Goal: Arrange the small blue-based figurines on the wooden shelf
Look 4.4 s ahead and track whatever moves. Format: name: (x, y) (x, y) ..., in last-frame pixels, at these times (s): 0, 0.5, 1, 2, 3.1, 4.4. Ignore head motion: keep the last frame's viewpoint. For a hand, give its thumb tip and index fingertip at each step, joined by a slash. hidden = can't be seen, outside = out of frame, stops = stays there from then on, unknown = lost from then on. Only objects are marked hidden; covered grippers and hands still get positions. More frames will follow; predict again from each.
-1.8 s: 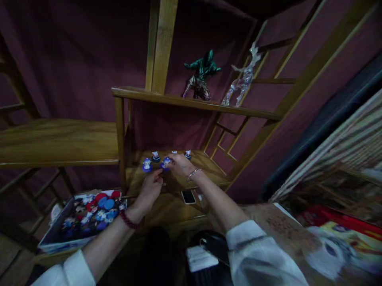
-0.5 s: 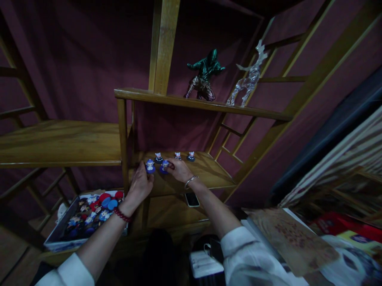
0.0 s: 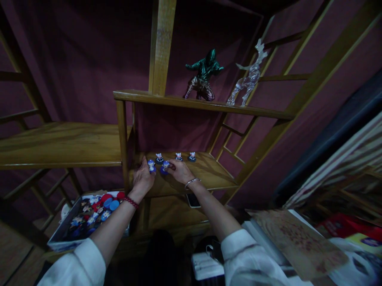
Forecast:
right hand: (165, 169)/(165, 166) (162, 170)/(161, 166) (162, 170)/(161, 166) (167, 166)/(160, 161) (166, 162)/(164, 157) unknown

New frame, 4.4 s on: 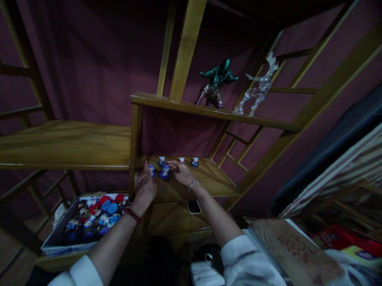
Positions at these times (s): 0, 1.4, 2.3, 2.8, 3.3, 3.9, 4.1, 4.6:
left hand: (150, 178)/(147, 158) (150, 179)/(143, 159) (151, 178)/(143, 161) (151, 178)/(145, 161) (152, 178)/(145, 161) (150, 178)/(144, 161) (151, 183)/(146, 163) (153, 215)/(163, 200)

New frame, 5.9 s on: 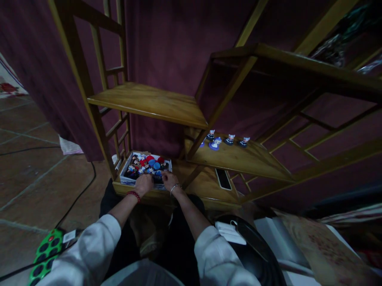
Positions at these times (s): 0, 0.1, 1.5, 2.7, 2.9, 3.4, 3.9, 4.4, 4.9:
left hand: (151, 179)/(152, 179) (149, 178)/(150, 178) (153, 164)/(153, 159) (151, 171)/(154, 170) (150, 171)/(153, 170) (148, 169)/(153, 167) (150, 173)/(152, 174) (151, 174)/(155, 174) (133, 168)/(135, 167)
right hand: (164, 176)/(160, 173) (164, 176)/(160, 174) (159, 176)/(157, 176) (159, 175)/(157, 176) (159, 176)/(156, 177) stops

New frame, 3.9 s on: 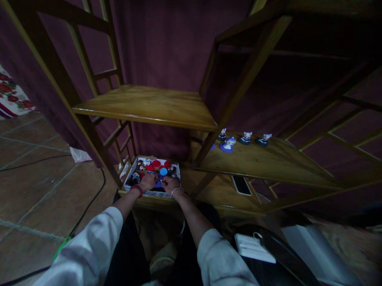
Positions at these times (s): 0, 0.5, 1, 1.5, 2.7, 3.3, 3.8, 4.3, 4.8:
left hand: (156, 180)/(159, 181) (157, 181)/(161, 181) (138, 175)/(141, 174) unknown

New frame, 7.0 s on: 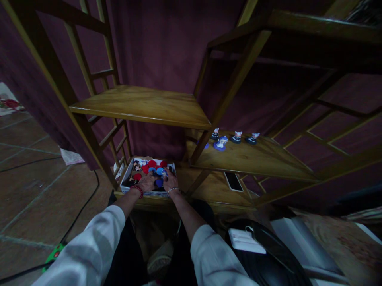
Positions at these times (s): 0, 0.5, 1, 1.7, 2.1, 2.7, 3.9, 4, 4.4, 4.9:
small white and purple figurine: (165, 177) (164, 173) (167, 173) (170, 174) (172, 174) (172, 174) (168, 179) (168, 180) (166, 182) (164, 186)
round blue-purple figurine base: hidden (157, 176) (153, 172) (160, 175) (163, 177) (161, 178) (156, 183) (155, 183) (154, 186) (152, 188)
right hand: (166, 177)/(164, 170) (164, 176)/(164, 170) (164, 176)/(165, 170) (167, 176)/(168, 170) (169, 176)/(170, 169) (169, 178)/(170, 169) (165, 183)/(165, 175) (165, 184)/(165, 176) (164, 188)/(164, 179) (163, 191)/(162, 182)

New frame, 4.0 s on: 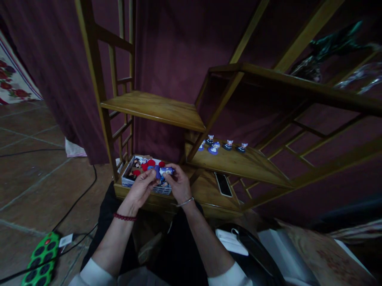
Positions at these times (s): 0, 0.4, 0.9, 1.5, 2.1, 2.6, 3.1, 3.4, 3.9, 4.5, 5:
small white and purple figurine: (168, 171) (166, 172) (165, 174) (164, 177) (168, 178) (170, 179) (170, 179) (170, 179) (170, 176) (171, 179) (177, 182)
round blue-purple figurine base: (158, 172) (156, 174) (155, 175) (156, 178) (160, 179) (163, 181) (163, 181) (163, 182) (164, 179) (165, 181) (171, 184)
left hand: (156, 172)/(156, 174) (155, 173)/(156, 169) (153, 175)/(156, 172) (155, 178)/(156, 177) (160, 178)/(160, 177) (162, 179)/(163, 177) (162, 179)/(162, 183) (161, 178)/(163, 180) (163, 177)/(163, 177) (164, 180)/(165, 175) (171, 185)/(171, 180)
right hand: (165, 174)/(165, 168) (164, 176)/(165, 170) (163, 178)/(163, 172) (163, 180)/(161, 174) (165, 180)/(166, 174) (166, 180)/(168, 176) (168, 182)/(166, 176) (169, 182)/(165, 178) (170, 180)/(166, 173) (171, 182)/(167, 176) (175, 185)/(172, 179)

